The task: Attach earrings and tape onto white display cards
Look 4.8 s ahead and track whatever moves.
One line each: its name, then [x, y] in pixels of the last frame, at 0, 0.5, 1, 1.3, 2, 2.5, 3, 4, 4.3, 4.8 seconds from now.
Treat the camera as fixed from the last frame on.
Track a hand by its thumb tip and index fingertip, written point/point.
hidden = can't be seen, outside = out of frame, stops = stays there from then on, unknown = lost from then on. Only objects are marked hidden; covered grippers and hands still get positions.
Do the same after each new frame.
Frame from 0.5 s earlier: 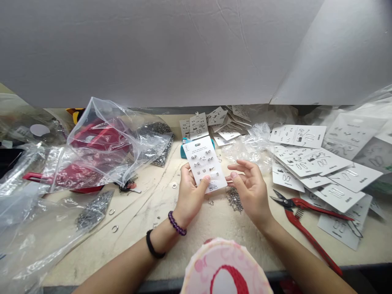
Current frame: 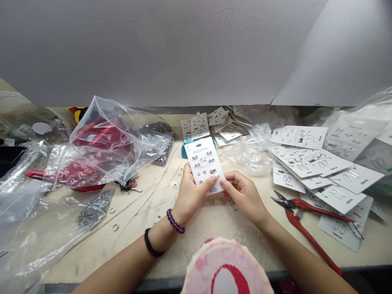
left hand: [217, 176]/[202, 164] [216, 176]/[201, 164] [216, 174]/[215, 174] [212, 173]/[214, 175] [210, 171]/[216, 177] [211, 173]/[214, 175] [216, 177]/[215, 177] [216, 178]/[216, 177] [216, 180]/[216, 178] [211, 172]/[215, 173]

